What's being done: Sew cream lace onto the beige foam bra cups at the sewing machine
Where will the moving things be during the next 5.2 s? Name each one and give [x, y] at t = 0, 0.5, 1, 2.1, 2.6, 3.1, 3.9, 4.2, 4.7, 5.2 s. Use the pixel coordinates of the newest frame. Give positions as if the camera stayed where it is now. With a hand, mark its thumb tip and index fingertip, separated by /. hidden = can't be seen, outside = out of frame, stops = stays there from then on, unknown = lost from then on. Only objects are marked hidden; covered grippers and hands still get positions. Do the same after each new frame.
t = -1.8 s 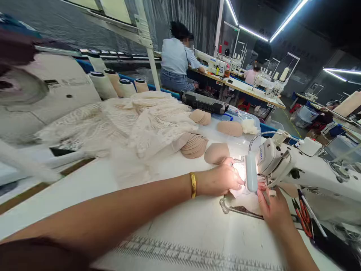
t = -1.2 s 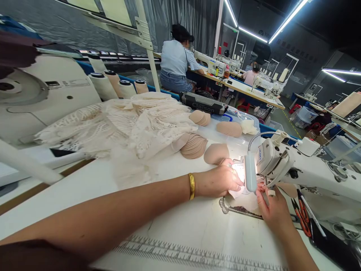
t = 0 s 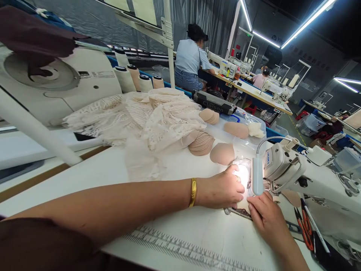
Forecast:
lace-covered beige bra cup: [243, 181] [246, 172] [242, 167] stops
cream lace piece: hidden hidden hidden [208, 237] [199, 218] [196, 215] [199, 213] [193, 217] [195, 238] [222, 184]
beige foam cup piece: hidden hidden hidden hidden hidden hidden [193, 137] [205, 191] [199, 220] [223, 186]
left hand: [239, 200]/[232, 200] [242, 190]/[239, 189] [171, 210]/[177, 196] [200, 221]/[200, 217] [203, 159]/[206, 157] [182, 139]/[192, 133] [190, 127]/[192, 132] [208, 173]/[209, 175] [209, 243]/[230, 221] [212, 191]/[207, 200]
right hand: [253, 204]/[246, 203] [255, 197]/[250, 193] [252, 207]/[249, 199] [219, 251]/[223, 222] [227, 202]/[226, 214] [224, 203]/[222, 213] [227, 200]/[224, 210] [236, 198]/[224, 205] [221, 227]/[217, 229] [239, 208]/[227, 205]

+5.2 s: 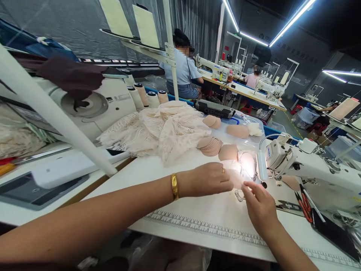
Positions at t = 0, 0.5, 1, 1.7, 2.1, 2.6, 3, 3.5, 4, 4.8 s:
cream lace piece: [232, 177] [235, 172] [234, 172] [241, 178] [245, 180] [246, 183] [247, 174] [230, 183] [231, 204] [236, 204]
beige foam cup piece: [234, 178] [240, 179] [239, 177] [244, 181] [247, 182] [247, 183] [248, 174] [232, 191] [234, 209] [240, 208]
left hand: [225, 182]/[222, 190] [239, 189]/[234, 194] [242, 193]/[238, 195] [246, 190]/[243, 189] [248, 185]/[245, 186] [248, 184]/[245, 185] [247, 176]/[244, 179] [222, 187]/[225, 175] [230, 191]/[230, 189] [237, 190]/[238, 187]
right hand: [248, 193]/[238, 193] [257, 194]/[245, 191] [259, 196]/[248, 195] [257, 192]/[250, 190] [258, 190]/[254, 194] [258, 190]/[252, 187] [259, 189]/[253, 186] [244, 191]/[250, 181] [243, 214]/[249, 196] [248, 209]/[256, 190]

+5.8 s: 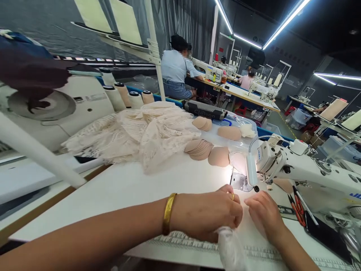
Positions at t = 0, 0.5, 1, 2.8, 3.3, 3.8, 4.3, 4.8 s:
cream lace piece: [231, 242] [233, 226] [237, 223] [244, 202] [246, 198] [240, 195] [242, 195] [242, 193]
left hand: [226, 239]/[230, 241] [227, 206]/[230, 215] [232, 205]/[233, 212] unknown
right hand: [249, 204]/[243, 206] [255, 198]/[245, 198] [255, 195]/[246, 193] [259, 196]/[251, 195] [260, 191]/[254, 188] [250, 198]/[244, 192] [256, 196]/[245, 191] [257, 194]/[247, 183]

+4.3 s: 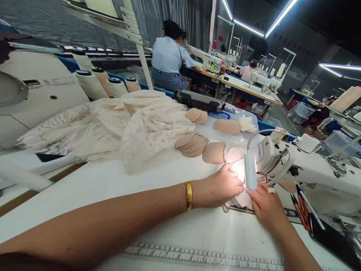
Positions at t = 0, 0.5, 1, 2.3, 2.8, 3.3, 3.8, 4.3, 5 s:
lace-covered beige bra cup: [232, 154] [232, 154] [232, 154] [232, 154] [232, 154] [228, 160] [225, 165] [221, 168] hidden
cream lace piece: [240, 196] [241, 193] [241, 193] [240, 182] [238, 171] [237, 173] [236, 175] [236, 168] [208, 199]
left hand: [228, 189]/[233, 194] [234, 184]/[236, 189] [236, 186]/[238, 191] [233, 199]/[230, 205] [235, 185]/[232, 192] unknown
right hand: [256, 196]/[244, 190] [257, 194]/[246, 182] [259, 194]/[250, 185] [254, 201]/[247, 206] [253, 195]/[246, 194] [253, 194]/[248, 196] [252, 194]/[247, 191] [253, 194]/[248, 195] [213, 230]/[202, 233]

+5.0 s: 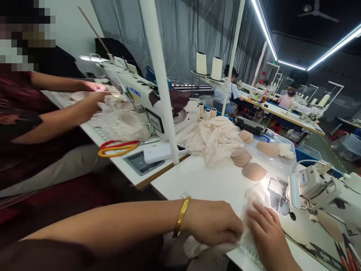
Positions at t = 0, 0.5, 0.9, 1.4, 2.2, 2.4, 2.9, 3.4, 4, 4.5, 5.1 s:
cream lace piece: hidden hidden hidden [229, 178] [265, 226] [269, 228] [259, 225] [267, 227] [268, 221] [262, 226] [253, 214]
cream lace piece: hidden hidden hidden [212, 208] [237, 222] [235, 228] [237, 231] [231, 213] [237, 191] stops
black thread snips: hidden hidden hidden hidden [326, 257] [295, 242] [265, 219] [290, 235] [337, 251] stops
left hand: [229, 241]/[231, 248] [217, 194]/[216, 191] [223, 165]/[223, 166] [232, 179]/[230, 186] [260, 217]/[261, 215] [267, 226]/[268, 218] [270, 228]/[269, 220] [252, 200]/[253, 199] [281, 229]/[265, 233] [269, 222]/[262, 226] [258, 182]/[254, 176]
right hand: [253, 231]/[244, 229] outside/[205, 250] unknown

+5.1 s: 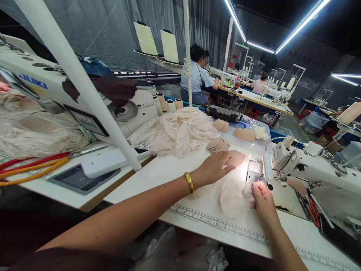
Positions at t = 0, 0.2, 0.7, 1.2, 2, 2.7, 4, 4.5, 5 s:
cream lace piece: [234, 197] [234, 198] [237, 206] [235, 211] [248, 179] [248, 183] [252, 187] [252, 187] [253, 181]
beige foam cup piece: [236, 158] [235, 158] [240, 194] [232, 214] [250, 183] [251, 187] [253, 185] [254, 184] [254, 179]
left hand: [235, 167]/[231, 163] [234, 159]/[233, 161] [239, 181]/[234, 184] [240, 213]/[249, 201] [247, 188]/[243, 193] [250, 190]/[246, 193] unknown
right hand: [253, 182]/[252, 194] [255, 182]/[253, 192] [264, 189]/[256, 192] [255, 209]/[249, 200] [264, 195]/[254, 192] [263, 193]/[255, 191] [265, 192]/[260, 194] [266, 191]/[259, 192] [265, 190]/[259, 190]

